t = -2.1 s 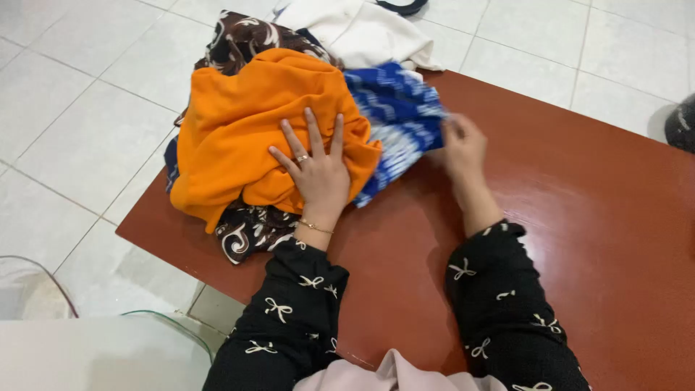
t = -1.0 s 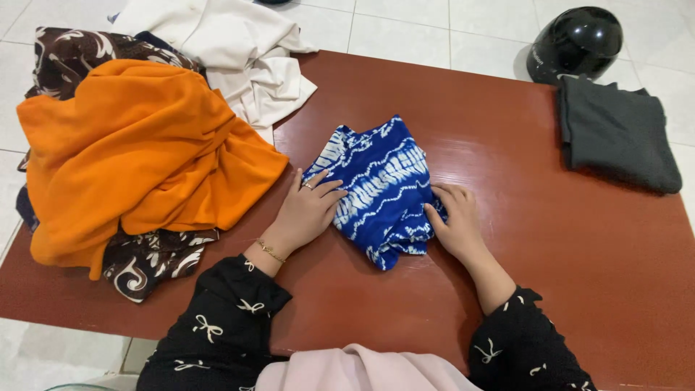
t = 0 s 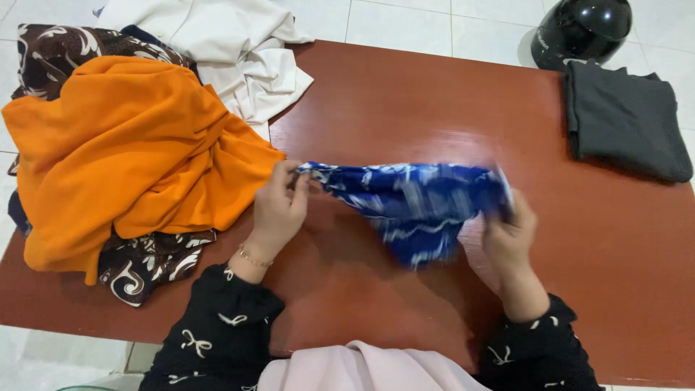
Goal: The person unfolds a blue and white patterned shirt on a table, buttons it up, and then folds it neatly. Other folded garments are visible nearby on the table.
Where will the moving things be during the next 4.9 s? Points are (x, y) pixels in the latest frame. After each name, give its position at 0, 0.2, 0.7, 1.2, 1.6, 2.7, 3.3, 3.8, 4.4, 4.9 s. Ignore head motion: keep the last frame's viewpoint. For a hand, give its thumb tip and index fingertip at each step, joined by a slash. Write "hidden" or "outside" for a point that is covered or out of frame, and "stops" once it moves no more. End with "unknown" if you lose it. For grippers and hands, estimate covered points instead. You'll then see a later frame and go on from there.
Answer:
blue and white patterned shirt: (418, 201) (422, 186) (402, 183) (384, 189) (389, 184) (401, 190) (409, 196) (405, 191) (413, 194) (413, 193)
left hand: (307, 177)/(304, 167) (286, 177)/(282, 161) (351, 214)/(353, 205) (282, 173)/(302, 153) (325, 199)/(315, 167) (323, 200)/(318, 177) (324, 207)/(326, 192) (322, 202)/(325, 191) outside outside
right hand: (483, 198)/(482, 193) (540, 191)/(524, 200) (425, 220)/(413, 196) (508, 200)/(504, 165) (508, 196)/(492, 186) (527, 192)/(521, 173) (341, 192)/(338, 189) (336, 197)/(336, 193) stops

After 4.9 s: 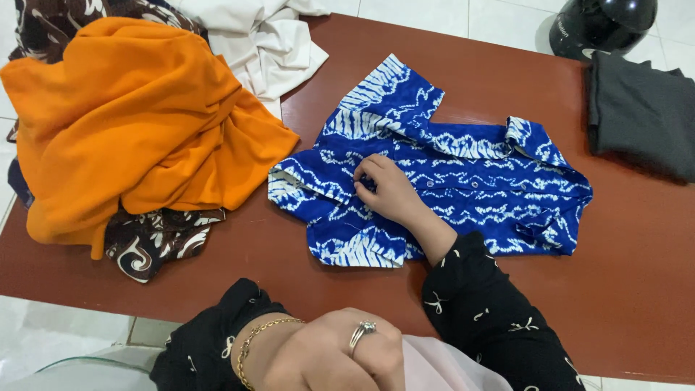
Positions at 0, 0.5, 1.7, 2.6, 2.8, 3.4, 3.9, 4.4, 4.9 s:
left hand: outside (387, 272)/(382, 266) (388, 243)/(402, 223) (392, 255)/(398, 247) (380, 243)/(393, 249) outside/(394, 385) outside/(364, 375) (237, 242)/(336, 177) (254, 219)/(345, 167)

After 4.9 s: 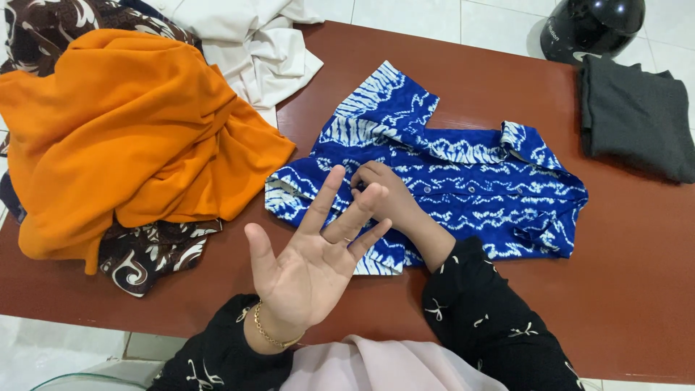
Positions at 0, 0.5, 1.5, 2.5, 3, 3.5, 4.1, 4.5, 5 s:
left hand: (250, 224)/(340, 171) (316, 232)/(347, 226) (390, 359)/(400, 369) (355, 192)/(341, 196) (334, 198)/(347, 183) (333, 192)/(351, 190) (339, 192)/(343, 186) (338, 191)/(341, 187) (316, 201)/(309, 194)
right hand: (355, 192)/(357, 190) (355, 192)/(356, 189) (356, 191)/(357, 187) (361, 194)/(360, 192) (361, 190)/(360, 187) (357, 187)/(358, 188) (359, 188)/(351, 189) (356, 198)/(351, 191) (381, 201)/(378, 194)

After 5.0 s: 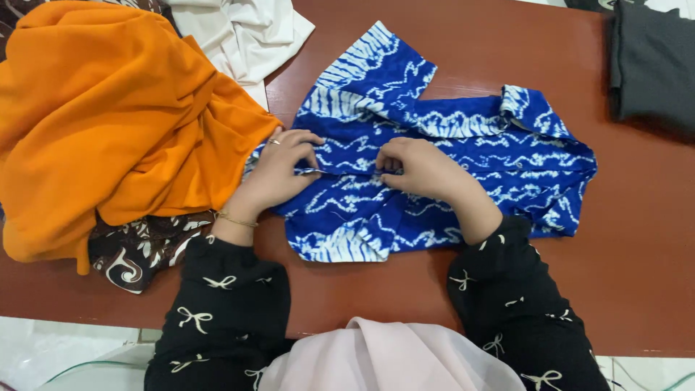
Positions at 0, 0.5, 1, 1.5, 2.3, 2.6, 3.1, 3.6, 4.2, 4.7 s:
blue and white patterned shirt: (429, 163) (423, 169) (422, 170) (425, 171) (422, 176) (404, 185) (407, 191) (408, 193) (397, 190) (397, 189)
left hand: (316, 178)/(309, 171) (371, 200)/(366, 185) (369, 191)/(362, 175) (376, 175)/(373, 179) (371, 195)/(357, 159) (343, 239)/(345, 162) (391, 220)/(398, 204) (399, 230)/(403, 194) (369, 235)/(381, 198) (371, 231)/(376, 197)
right hand: (387, 176)/(383, 168) (381, 167)/(376, 168) (384, 165)/(380, 167) (385, 171)/(384, 172) (392, 151)/(391, 145) (406, 198)/(406, 179) (404, 189)/(402, 187) (411, 175)/(414, 176) (460, 182)/(460, 177) (438, 189)/(437, 185)

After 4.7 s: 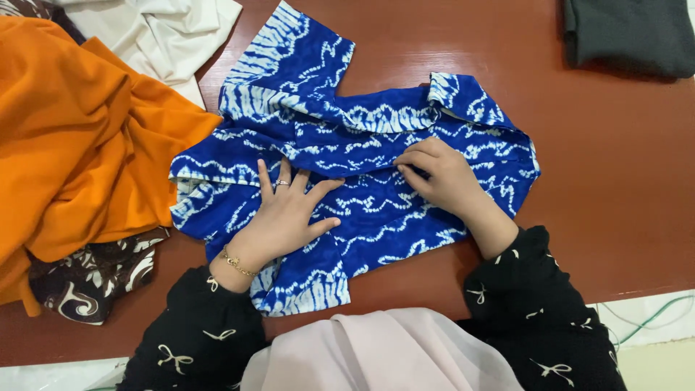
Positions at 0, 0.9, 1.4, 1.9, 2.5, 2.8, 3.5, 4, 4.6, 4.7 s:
left hand: (336, 220)/(338, 184) (338, 220)/(338, 184) (337, 219)/(337, 185) (333, 219)/(337, 180) (320, 207)/(318, 170) (321, 208)/(320, 170) (322, 207)/(319, 171) (322, 206)/(319, 170) (323, 207)/(326, 167) (325, 208)/(325, 170)
right hand: (401, 166)/(400, 162) (406, 158)/(404, 163) (399, 159)/(402, 162) (455, 169)/(459, 152) (456, 152)/(454, 150) (455, 151)/(454, 153) (448, 153)/(450, 156) (444, 150)/(448, 153) (479, 125)/(494, 96) (500, 120)/(537, 83)

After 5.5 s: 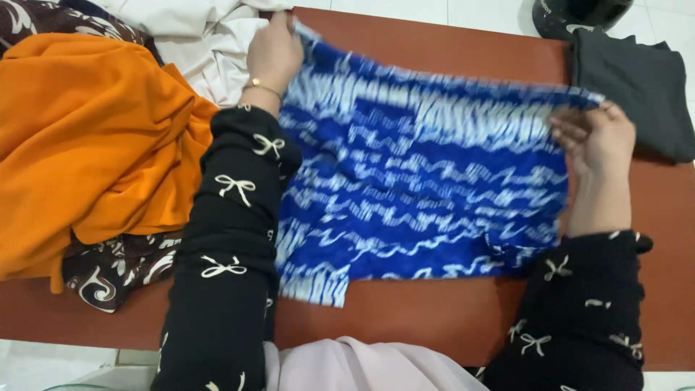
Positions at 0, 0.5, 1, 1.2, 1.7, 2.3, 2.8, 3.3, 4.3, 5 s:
blue and white patterned shirt: (418, 179) (425, 144) (419, 190) (401, 193) (398, 189) (407, 193) stops
left hand: (292, 35)/(290, 28) (328, 182)/(315, 132) (302, 215)/(299, 198) (288, 188)/(285, 183) (299, 204)/(302, 184) (321, 196)/(323, 190) (320, 187)/(325, 182) (320, 190)/(326, 191) (329, 208)/(330, 207) (331, 212)/(331, 203)
right hand: (590, 114)/(587, 100) (482, 183)/(513, 146) (563, 209)/(588, 194) (463, 196)/(462, 171) (345, 188)/(339, 165) (342, 190)/(342, 189) (341, 212)/(341, 206) (333, 221)/(332, 211) (336, 209)/(334, 207) (337, 211)/(340, 199)

